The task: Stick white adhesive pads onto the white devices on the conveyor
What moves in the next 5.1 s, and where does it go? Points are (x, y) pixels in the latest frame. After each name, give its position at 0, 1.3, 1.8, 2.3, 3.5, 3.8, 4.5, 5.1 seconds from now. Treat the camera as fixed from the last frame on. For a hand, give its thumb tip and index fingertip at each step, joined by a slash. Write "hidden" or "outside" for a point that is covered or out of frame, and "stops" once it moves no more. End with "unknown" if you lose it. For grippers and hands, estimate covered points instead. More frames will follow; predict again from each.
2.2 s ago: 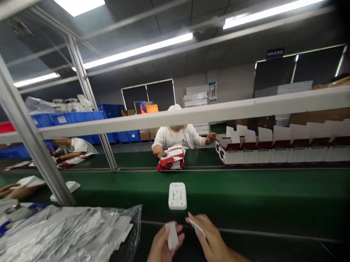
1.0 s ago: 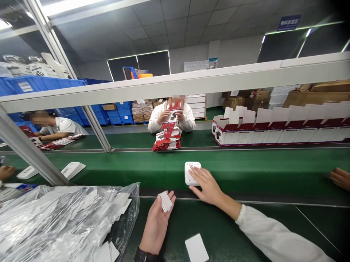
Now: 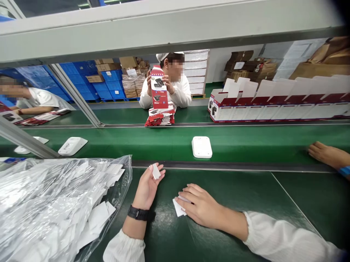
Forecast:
stack of white pads: (156, 172) (172, 176) (182, 183) (175, 178) (162, 174) (127, 175) (149, 204) (151, 202)
white square pad: (180, 207) (180, 207) (191, 200) (200, 195) (163, 152) (138, 155) (125, 147) (136, 146)
white square pad: hidden (192, 179) (184, 183) hidden hidden hidden hidden hidden
left hand: (152, 165)/(158, 164) (176, 182)/(170, 165) (187, 194)/(181, 173) (180, 186)/(174, 171) (156, 170)/(161, 163) (117, 177)/(130, 163) (135, 219)/(160, 188) (140, 213)/(160, 185)
right hand: (184, 208)/(176, 200) (198, 175)/(194, 184) (183, 176)/(186, 189) (187, 181)/(185, 180) (172, 150)/(169, 149) (149, 153)/(147, 152) (132, 149)/(133, 148) (142, 156)/(139, 147)

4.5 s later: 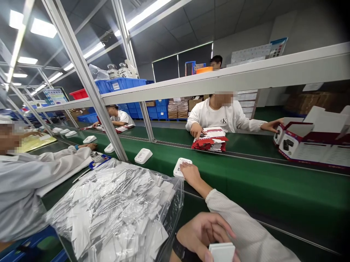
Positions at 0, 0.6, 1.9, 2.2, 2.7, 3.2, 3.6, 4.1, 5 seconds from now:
stack of white pads: (221, 253) (227, 252) outside (220, 227) (211, 209) (226, 216) (220, 211) (237, 219) (214, 203)
white square pad: (183, 167) (193, 169) hidden hidden hidden hidden hidden hidden hidden
white square pad: hidden hidden (188, 203) (231, 233) (244, 241) (252, 236) (253, 252) (257, 228) hidden
left hand: outside/(232, 235) outside/(234, 232) outside (216, 228)/(223, 209) (209, 206)/(210, 194) (224, 213)/(223, 202) (218, 206)/(218, 198) (244, 232)/(232, 203) (211, 201)/(210, 191)
right hand: (182, 169)/(182, 167) (190, 179)/(188, 169) (197, 209)/(189, 202) (238, 248)/(225, 225) outside/(242, 237) (266, 248)/(254, 238) outside/(247, 237) (260, 247)/(256, 224) (253, 254)/(241, 240)

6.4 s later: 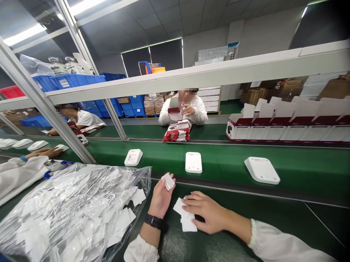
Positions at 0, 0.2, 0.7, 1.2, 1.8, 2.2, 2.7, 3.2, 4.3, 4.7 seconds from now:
stack of white pads: (168, 182) (169, 183) (180, 184) (184, 188) (180, 187) (167, 181) (167, 180) (168, 181) (169, 181) (173, 183)
white square pad: (189, 224) (189, 224) (189, 224) (189, 224) (189, 224) (189, 224) (189, 224) (189, 224) (187, 215) (192, 188)
white square pad: (183, 204) (186, 202) (187, 183) hidden hidden hidden hidden hidden hidden hidden
white square pad: (180, 208) (180, 208) (180, 208) (180, 208) (180, 208) (187, 211) (173, 164) (171, 162) hidden hidden
left hand: (164, 178)/(168, 174) (165, 178)/(169, 175) (185, 191)/(178, 176) (188, 191)/(181, 179) (181, 185)/(177, 178) (162, 177)/(167, 175) (161, 177)/(165, 174) (162, 177)/(167, 176) (162, 177)/(168, 175) (168, 178)/(173, 177)
right hand: (193, 220)/(181, 208) (194, 205)/(185, 200) (190, 182)/(190, 187) (185, 191)/(180, 180) (187, 197)/(183, 180) (187, 220)/(189, 204) (179, 164)/(176, 164) (175, 168)/(172, 159) (192, 224)/(185, 214) (196, 190)/(191, 189)

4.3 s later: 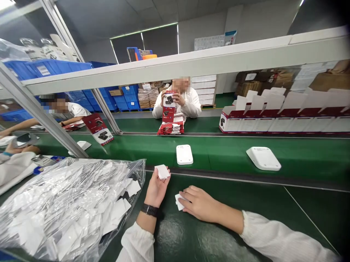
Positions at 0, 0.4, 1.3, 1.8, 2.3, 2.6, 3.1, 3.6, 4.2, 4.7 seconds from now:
stack of white pads: (163, 172) (167, 174) (176, 181) (177, 180) (178, 180) (180, 181) (180, 182) (180, 182) (181, 184) (181, 186)
white square pad: (180, 202) (185, 178) hidden hidden hidden hidden hidden hidden hidden hidden
left hand: (156, 168)/(162, 166) (161, 169)/(167, 168) (171, 174)/(178, 173) (171, 174)/(176, 173) (173, 175)/(178, 174) (175, 176)/(180, 176) (177, 176)/(180, 175) (178, 178)/(181, 174) (179, 179)/(183, 177) (180, 182)/(184, 177)
right hand: (184, 209)/(178, 200) (188, 178)/(183, 178) (181, 189)/(177, 176) (181, 188)/(177, 173) (181, 190)/(177, 171) (185, 188)/(177, 170) (185, 189)/(176, 174) (187, 187)/(177, 173) (184, 189)/(176, 174) (184, 192)/(176, 179)

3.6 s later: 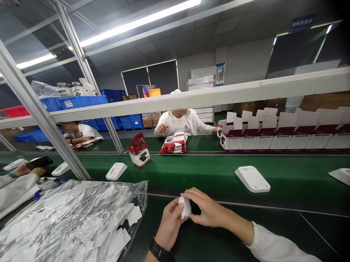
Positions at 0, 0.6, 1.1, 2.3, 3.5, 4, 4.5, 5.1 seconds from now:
stack of white pads: (185, 207) (185, 210) (185, 213) (187, 219) (167, 201) (165, 200) (163, 199) (161, 199)
white square pad: hidden hidden hidden hidden (186, 198) (184, 201) (184, 181) (180, 174)
left hand: (183, 203)/(185, 198) (183, 204)/(187, 202) (184, 207)/(188, 202) (187, 213)/(189, 206) (165, 193)/(167, 193) unknown
right hand: (192, 214)/(180, 196) (189, 217)/(180, 198) (190, 220)/(180, 203) (188, 225)/(179, 208) (189, 201)/(184, 198) (188, 205)/(181, 200) (189, 186)/(182, 180) (177, 181)/(178, 171)

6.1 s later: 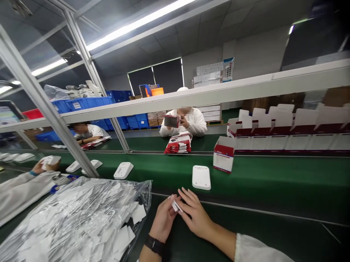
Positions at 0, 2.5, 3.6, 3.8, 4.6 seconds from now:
white square pad: hidden hidden hidden (188, 204) (179, 176)

